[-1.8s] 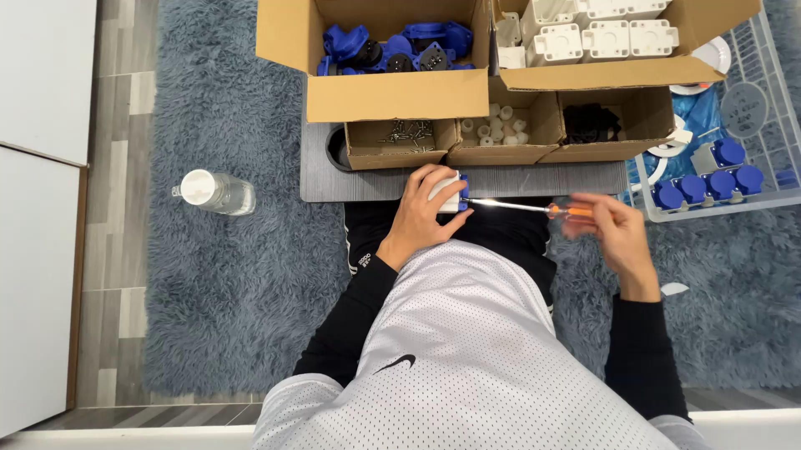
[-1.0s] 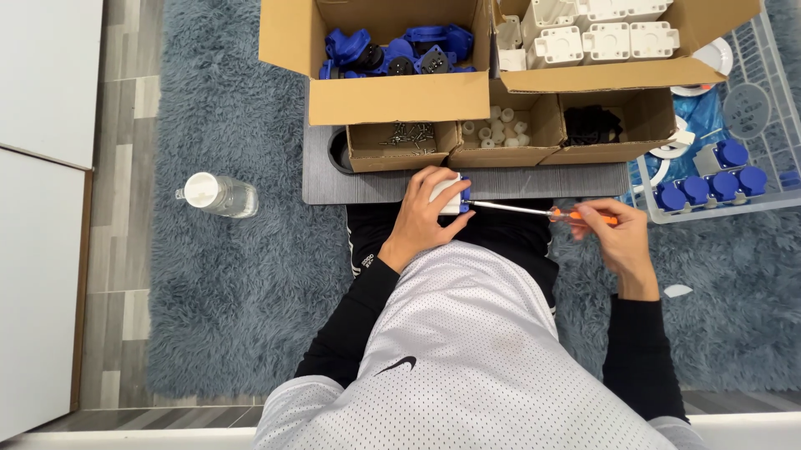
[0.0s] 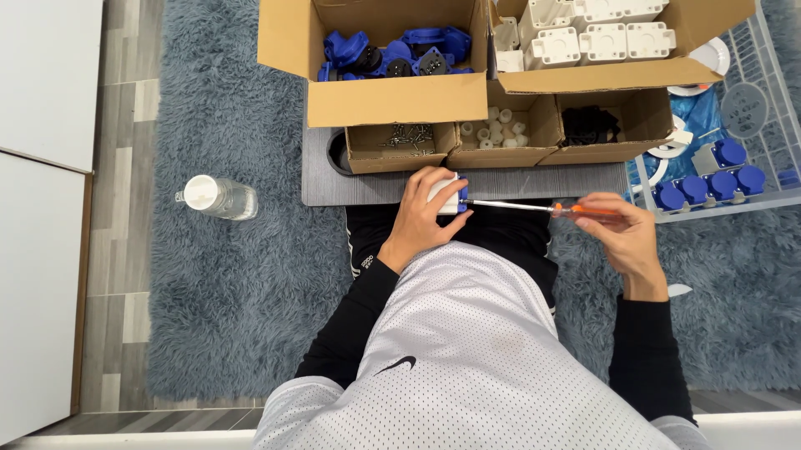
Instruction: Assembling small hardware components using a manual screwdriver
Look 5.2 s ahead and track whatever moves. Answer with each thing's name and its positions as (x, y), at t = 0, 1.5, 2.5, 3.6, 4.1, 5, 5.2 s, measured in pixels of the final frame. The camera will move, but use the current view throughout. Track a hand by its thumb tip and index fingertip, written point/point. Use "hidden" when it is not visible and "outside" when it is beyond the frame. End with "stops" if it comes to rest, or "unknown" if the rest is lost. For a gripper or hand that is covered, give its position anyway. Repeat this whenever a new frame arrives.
orange-handled screwdriver: (543, 209) (545, 213) (552, 209) (566, 202) (564, 196) (556, 201) (552, 201)
left hand: (469, 212)/(465, 182) (470, 211)/(468, 181) (468, 212)/(464, 181) (415, 154)/(405, 136) (465, 212)/(450, 170) (465, 209)/(458, 186) (461, 205)/(460, 188)
right hand: (581, 226)/(587, 206) (586, 209)/(582, 201) (597, 227)/(611, 224) (618, 212)/(630, 193) (625, 197)/(628, 189) (613, 201)/(619, 194) (607, 201)/(615, 193)

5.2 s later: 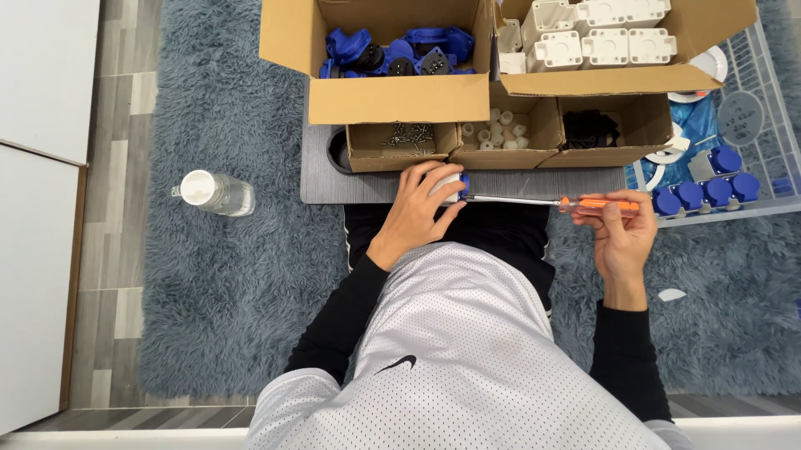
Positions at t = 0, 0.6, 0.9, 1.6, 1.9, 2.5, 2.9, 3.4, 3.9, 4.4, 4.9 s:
right hand: (608, 203)/(616, 195) (601, 196)/(595, 203) (588, 209)/(588, 201) (588, 202)/(584, 202) (579, 218)/(587, 208) (581, 210)/(582, 204) (598, 198)/(567, 205) (574, 221)/(583, 200) (578, 215)/(586, 200) (581, 212)/(582, 205) (588, 205)/(584, 200)

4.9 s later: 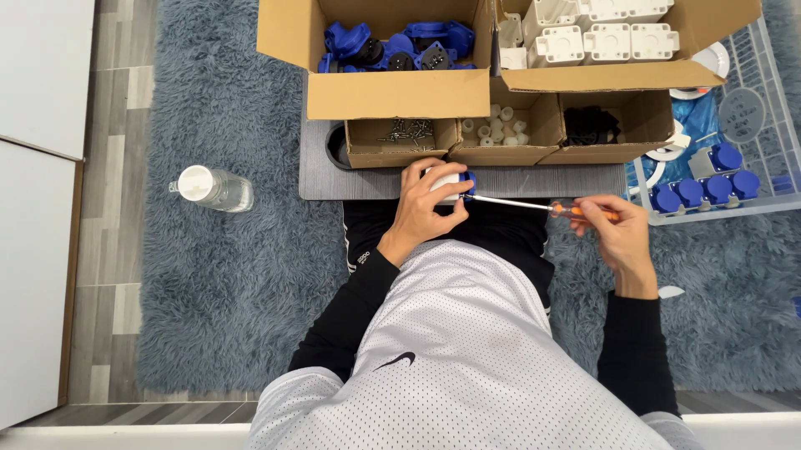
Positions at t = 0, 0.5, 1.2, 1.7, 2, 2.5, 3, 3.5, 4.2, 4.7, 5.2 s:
orange-handled screwdriver: (543, 207) (549, 204) (560, 201) (558, 195) (557, 194) (558, 202) (551, 202) (548, 203) (543, 209) stops
left hand: (461, 199)/(473, 186) (464, 196)/(473, 185) (440, 169)/(440, 168) (444, 187)/(430, 177) (463, 204)/(448, 163) (460, 209)/(458, 184) (466, 208)/(468, 186) (466, 208)/(471, 188) (465, 206)/(475, 188) stops
right hand: (587, 202)/(583, 198) (586, 214)/(594, 207) (601, 219)/(611, 214) (597, 221)/(610, 209) (614, 201)/(617, 192) (617, 200)/(619, 197) (608, 201)/(611, 197) (604, 200)/(606, 195) (579, 222)/(591, 213) (577, 211)/(581, 197) (586, 201)/(575, 200)

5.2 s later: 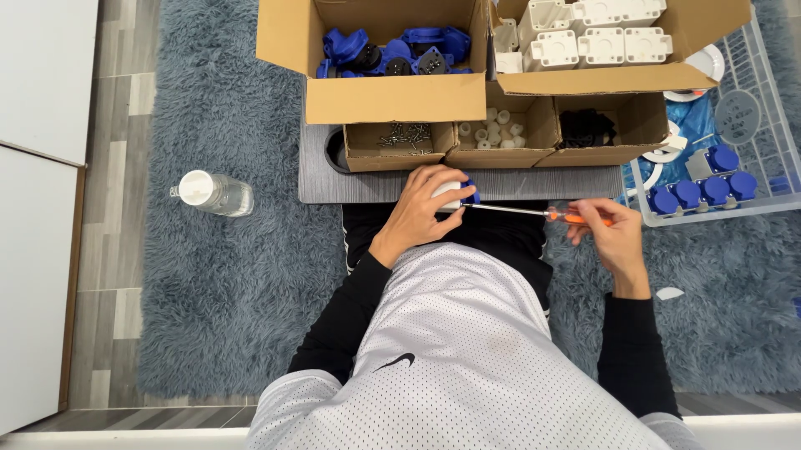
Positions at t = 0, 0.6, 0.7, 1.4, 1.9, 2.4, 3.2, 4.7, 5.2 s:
orange-handled screwdriver: (539, 212) (539, 212) (539, 214) (539, 213) (539, 213) (547, 212) (553, 197) (531, 192) (531, 192)
blue socket with flip lid: (469, 193) (469, 192) (469, 192) (468, 192) (469, 193) (468, 194) (465, 195) (445, 203) (441, 203)
left hand: (463, 208)/(477, 189) (463, 207)/(476, 190) (464, 207)/(476, 190) (458, 208)/(474, 189) (458, 207)/(474, 189) (464, 203)/(474, 190) (422, 152)/(416, 151) (458, 220)/(450, 177) (464, 225)/(452, 188)
right hand: (585, 201)/(575, 200) (590, 200)/(574, 201) (583, 204)/(578, 201) (581, 206)/(579, 199) (583, 202)/(573, 204) (586, 216)/(590, 210) (589, 212)/(596, 194) (452, 224)/(465, 183) (452, 216)/(462, 182)

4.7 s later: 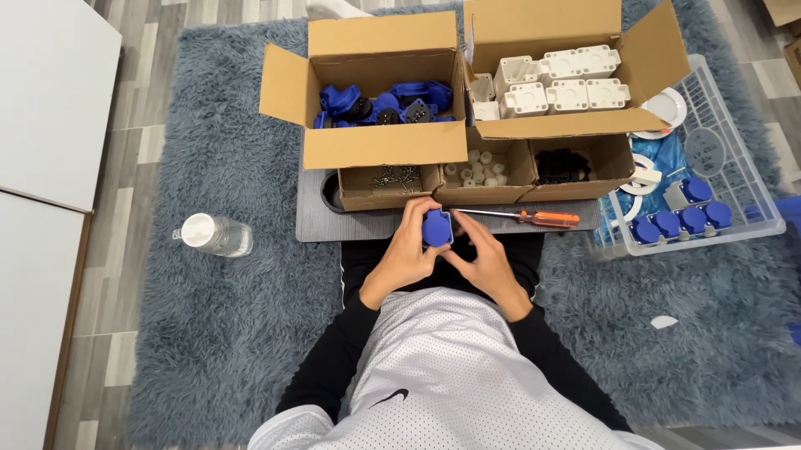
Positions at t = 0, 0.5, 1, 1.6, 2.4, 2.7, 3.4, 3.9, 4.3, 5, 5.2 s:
orange-handled screwdriver: (516, 216) (516, 216) (516, 216) (516, 216) (516, 216) (511, 218) (508, 239) (489, 240) (500, 234) (484, 246) (478, 245)
blue socket with flip lid: (436, 229) (431, 228) (442, 247) (439, 251) (380, 230) (379, 227) (396, 227) (401, 229) (410, 227) (416, 229) (409, 228)
left hand: (448, 245)/(440, 205) (454, 248)/(441, 214) (455, 273)/(446, 242) (454, 276)/(441, 244) (389, 247)/(375, 216) (360, 229)/(379, 206) (377, 218)/(403, 206) (396, 221)/(416, 210) (399, 211)/(423, 208) (419, 215)/(433, 215) (414, 217)/(429, 211)
right hand: (443, 249)/(454, 210) (444, 243)/(451, 210) (459, 232)/(450, 225) (458, 240)/(448, 232) (604, 176)/(621, 147) (501, 223)/(497, 215) (503, 237)/(491, 227) (475, 231)/(462, 228) (490, 226)/(468, 226) (475, 246)/(461, 237) (470, 243)/(455, 234)

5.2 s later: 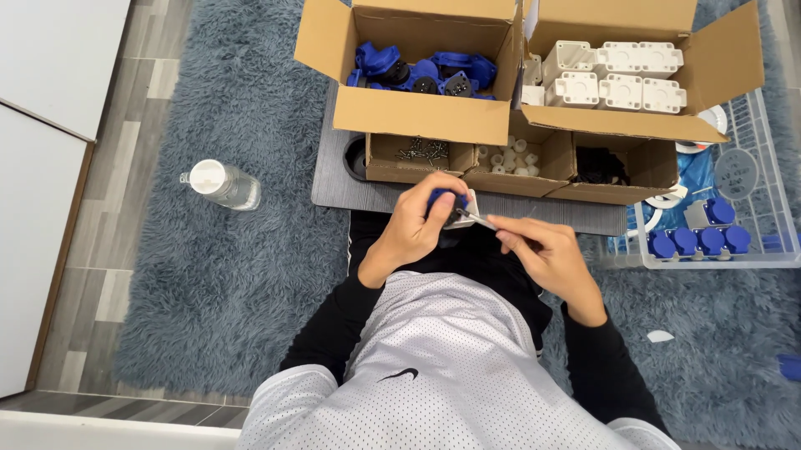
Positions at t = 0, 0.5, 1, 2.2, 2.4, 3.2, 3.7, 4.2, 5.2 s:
orange-handled screwdriver: (513, 235) (521, 235) (512, 241) (520, 242) (497, 250) (509, 235) (490, 240) (512, 238) (493, 265)
blue socket with flip lid: (447, 206) (442, 201) (444, 207) (443, 206) (442, 208) (440, 201) (463, 225) (461, 231) (461, 239)
left hand: (452, 196)/(467, 192) (444, 188)/(461, 188) (448, 192)/(465, 195) (432, 184)/(453, 190) (439, 194)/(457, 194) (459, 222)/(442, 183) (457, 208)/(473, 200) (442, 204)/(464, 212) (451, 223)/(463, 215)
right hand: (502, 231)/(488, 219) (496, 229)/(488, 221) (492, 235)/(480, 232) (484, 234)/(482, 232) (482, 243)/(472, 254) (475, 237)/(485, 209) (452, 229)/(466, 195) (483, 239)/(472, 213) (448, 255)/(473, 215)

